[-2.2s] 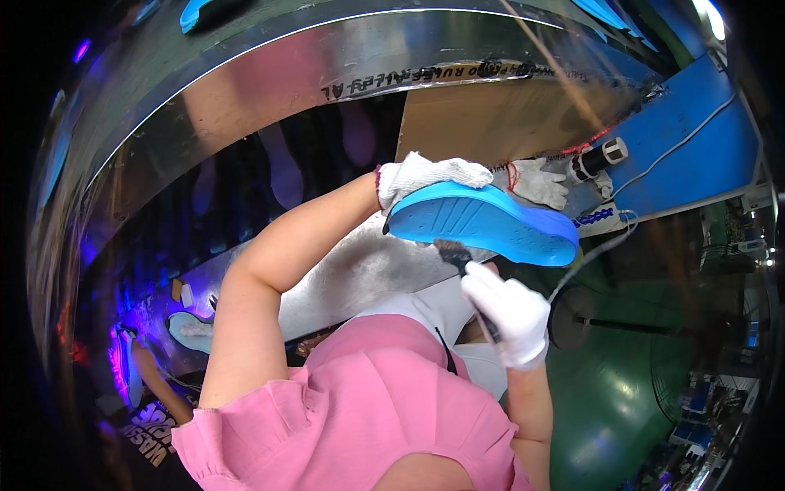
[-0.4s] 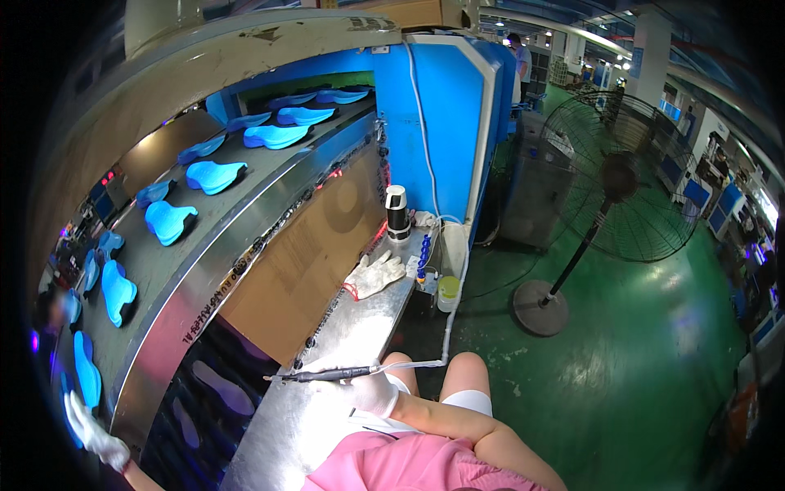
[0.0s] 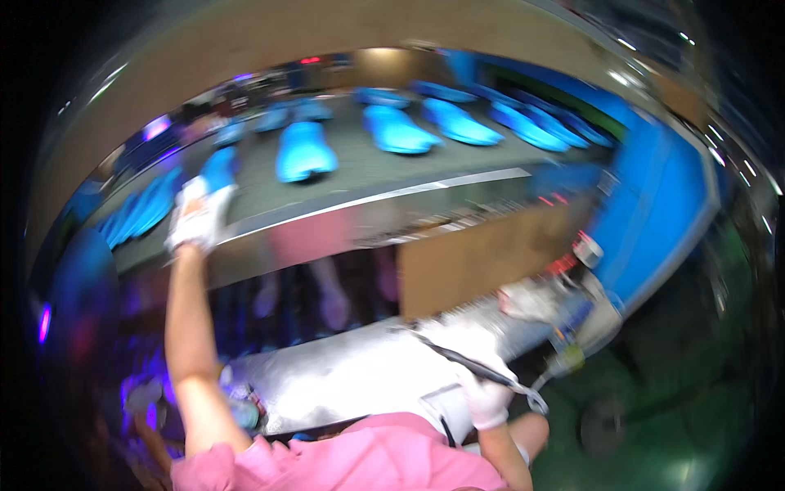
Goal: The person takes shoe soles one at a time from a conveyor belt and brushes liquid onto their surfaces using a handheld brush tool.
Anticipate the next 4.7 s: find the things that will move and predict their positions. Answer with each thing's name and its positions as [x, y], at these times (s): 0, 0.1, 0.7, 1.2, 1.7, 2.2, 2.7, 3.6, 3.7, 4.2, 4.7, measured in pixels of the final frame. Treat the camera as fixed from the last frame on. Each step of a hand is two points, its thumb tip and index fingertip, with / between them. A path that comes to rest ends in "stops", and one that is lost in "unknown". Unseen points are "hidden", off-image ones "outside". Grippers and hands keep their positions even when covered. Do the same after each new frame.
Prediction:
black brush with feed tube: [464, 361] [470, 359] [476, 356] [477, 358] [471, 354] [499, 360] [499, 358] [450, 351] [418, 381] [417, 392] [421, 381]
blue shoe sole: [217, 174] [217, 173] [211, 168] [241, 177] stops
blue shoe sole: hidden hidden hidden [143, 211] [160, 209] [421, 346] [430, 354] [445, 331] [440, 322] [443, 316] [464, 357]
left hand: [235, 191]/[212, 184] [240, 180]/[212, 174] [249, 176]/[218, 160] [147, 213]/[141, 211] [159, 252]/[158, 236] [400, 395]/[405, 394] [403, 345]/[443, 359] [413, 333]/[452, 336] [405, 325]/[456, 333] [406, 301]/[460, 311] [439, 331]/[456, 332]
right hand: [459, 368]/[466, 364] [463, 369]/[473, 359] [471, 361]/[480, 352] [469, 365]/[472, 355] [461, 354]/[464, 350] [488, 358]/[495, 356] [502, 358]/[502, 356] [444, 356]/[449, 346] [412, 384]/[415, 369] [408, 388]/[414, 376] [420, 387]/[415, 375]

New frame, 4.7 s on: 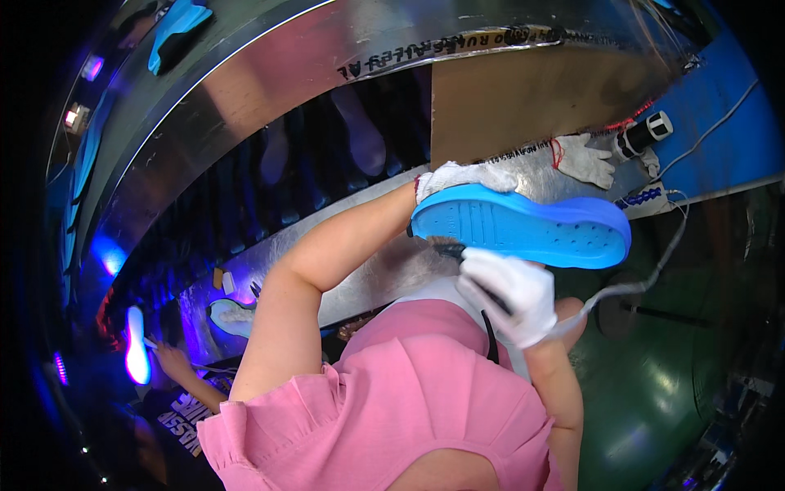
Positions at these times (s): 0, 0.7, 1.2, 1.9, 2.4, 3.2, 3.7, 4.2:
black brush with feed tube: [478, 276] [516, 260] [530, 272] [547, 274] [544, 267] [588, 256] [578, 253] [510, 248]
blue shoe sole: [521, 227] [511, 209] [505, 184] [103, 61] hidden hidden hidden hidden
blue shoe sole: hidden hidden hidden [44, 207] [90, 144] [479, 171] [480, 199] [506, 189]
left hand: [498, 192]/[516, 194] [490, 175]/[517, 176] [464, 191]/[502, 150] unknown
right hand: [475, 283]/[471, 268] [512, 271]/[515, 253] [525, 274]/[524, 260] [529, 287]/[551, 256] [527, 275]/[544, 257] [580, 254]/[587, 249] [577, 252]/[581, 247] [511, 241]/[518, 231]

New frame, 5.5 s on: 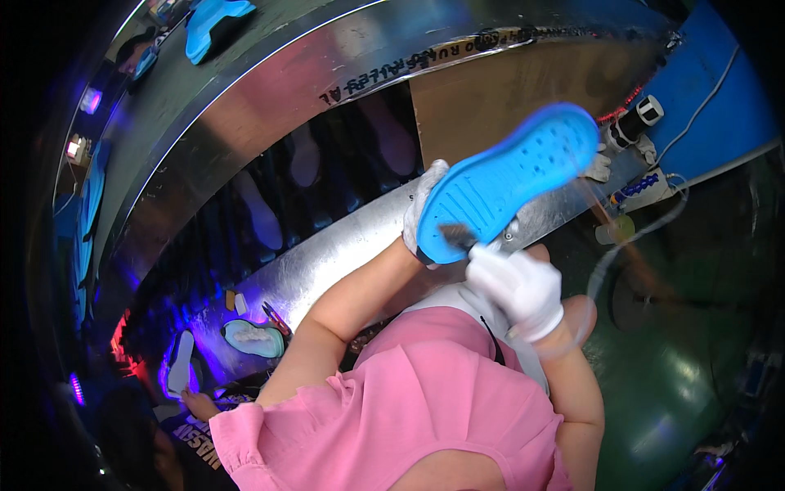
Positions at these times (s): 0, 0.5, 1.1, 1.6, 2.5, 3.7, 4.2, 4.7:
black brush with feed tube: [485, 258] [485, 275] [484, 294] [512, 278] [521, 249] [534, 258] [546, 252] [533, 236]
blue shoe sole: [505, 182] [513, 226] [496, 212] [486, 192] [155, 87] stops
left hand: [432, 155]/[510, 180] [482, 197]/[497, 190] [449, 172]/[470, 165] [447, 148]/[458, 142] [103, 211]/[139, 132] outside [128, 81]/[116, 78] [111, 171]/[109, 172]
right hand: [484, 279]/[476, 267] [480, 288]/[477, 271] [494, 294]/[484, 277] [514, 276]/[511, 263] [507, 259]/[522, 239] [513, 267]/[524, 246] [521, 250]/[531, 235] [526, 236]/[536, 226]

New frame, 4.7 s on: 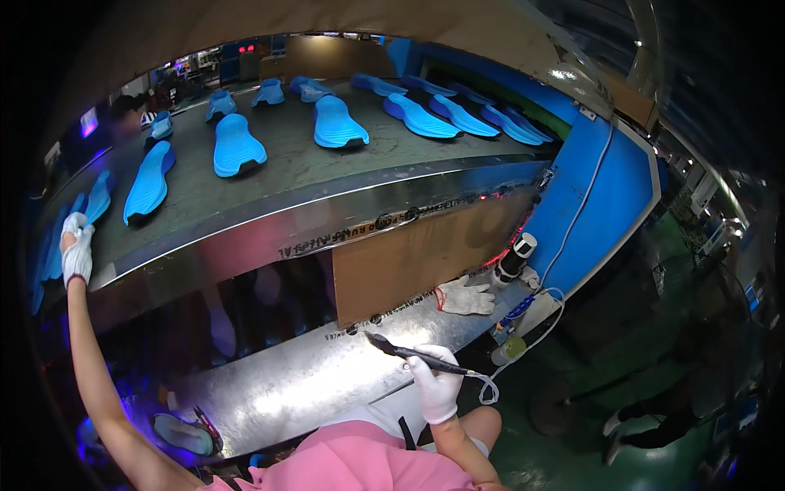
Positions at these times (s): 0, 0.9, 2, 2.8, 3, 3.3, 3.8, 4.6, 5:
black brush with feed tube: [417, 357] [428, 348] [418, 357] [398, 378] [396, 394] [408, 378] [416, 381] [440, 375] [423, 371]
blue shoe sole: [74, 223] [384, 350] [392, 326] [421, 348] [423, 359] [421, 355] [416, 343] [259, 279] [109, 147]
left hand: [88, 224]/[86, 223] [369, 384]/[363, 376] [354, 327]/[402, 328] [373, 312]/[405, 327] [385, 324]/[402, 338] [381, 327]/[395, 324] [384, 309]/[399, 306] [179, 296]/[260, 296] [85, 161]/[94, 164]
right hand: [411, 358]/[418, 350] [427, 344]/[426, 348] [394, 365]/[400, 358] [380, 386]/[379, 373] [388, 393]/[382, 379] [397, 389]/[394, 377] [410, 388]/[406, 374] [434, 391]/[446, 363] [417, 381]/[424, 363]

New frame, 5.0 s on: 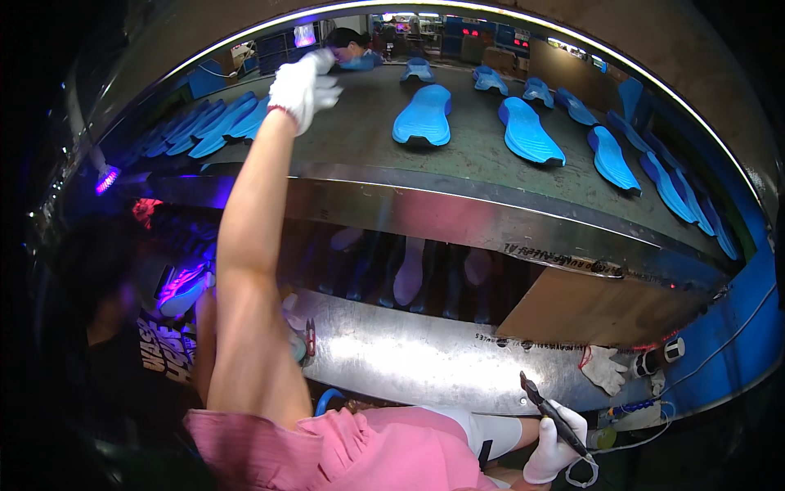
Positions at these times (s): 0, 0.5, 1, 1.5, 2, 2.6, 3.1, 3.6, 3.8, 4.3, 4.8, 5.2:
black brush with feed tube: [553, 416] [563, 414] [562, 415] [519, 405] [549, 385] [504, 404] [498, 409] [508, 404] [526, 402] [536, 410] [543, 415] [543, 407]
blue shoe sole: [347, 60] [372, 75] stops
blue shoe sole: [251, 119] [286, 113] [520, 372] [516, 374] [535, 366] [548, 348] [544, 388] [535, 383] [535, 377] [535, 358] [474, 280] [358, 105]
left hand: [325, 57]/[331, 65] [297, 136]/[283, 120] [478, 417]/[491, 413] [491, 357]/[518, 380] [497, 349]/[532, 364] [510, 325]/[556, 360] [549, 340]/[556, 360] [534, 348]/[553, 349] [539, 339]/[558, 340] [545, 313]/[554, 316] [421, 237]/[470, 253] [399, 153]/[457, 157]
right hand: [544, 422]/[558, 409] [557, 419]/[564, 410] [561, 413]/[565, 411] [509, 395]/[515, 395] [543, 383]/[552, 379] [500, 397]/[512, 392] [496, 411]/[501, 398] [507, 419]/[511, 399] [520, 414]/[524, 399] [528, 415]/[535, 398] [523, 421]/[545, 413] [530, 411]/[546, 404]

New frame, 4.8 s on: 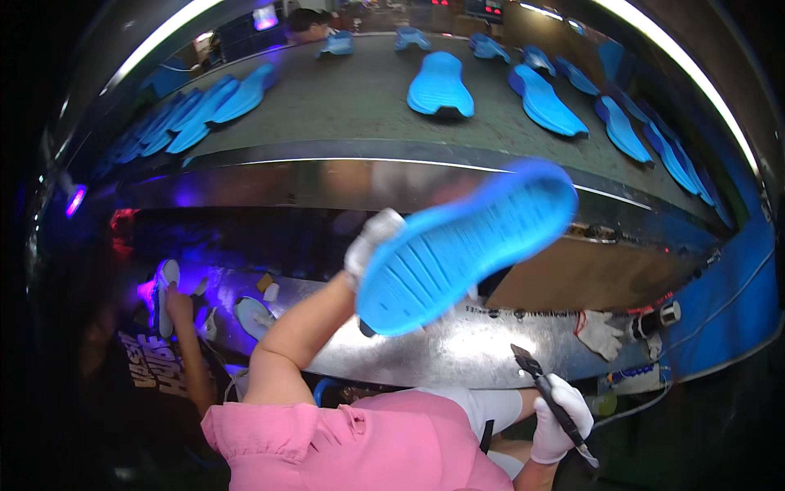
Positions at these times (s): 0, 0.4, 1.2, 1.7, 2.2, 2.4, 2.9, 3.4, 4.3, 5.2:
black brush with feed tube: [549, 396] [548, 386] [550, 382] [570, 384] [563, 383] [550, 359] [559, 370] [533, 381] [520, 392] [551, 398]
blue shoe sole: [464, 249] [325, 71] stops
blue shoe sole: [243, 96] [243, 96] [206, 101] [288, 32] [522, 345] [522, 343] [532, 345] [547, 326] [547, 368] [550, 337]
left hand: [403, 210]/[460, 224] [368, 115]/[438, 116] [256, 79]/[250, 79] [295, 85]/[285, 71] [474, 386]/[490, 384] [486, 364]/[495, 352] [501, 331]/[529, 361] [515, 307]/[555, 335] [535, 325]/[540, 335] [535, 305]/[552, 298]
right hand: [529, 403]/[552, 393] [534, 390]/[550, 382] [541, 381]/[550, 373] [564, 382]/[573, 375] [565, 382]/[568, 380] [543, 355]/[545, 359] [535, 367]/[542, 365] [520, 374]/[531, 366] [515, 392]/[519, 383] [541, 404]/[541, 386]

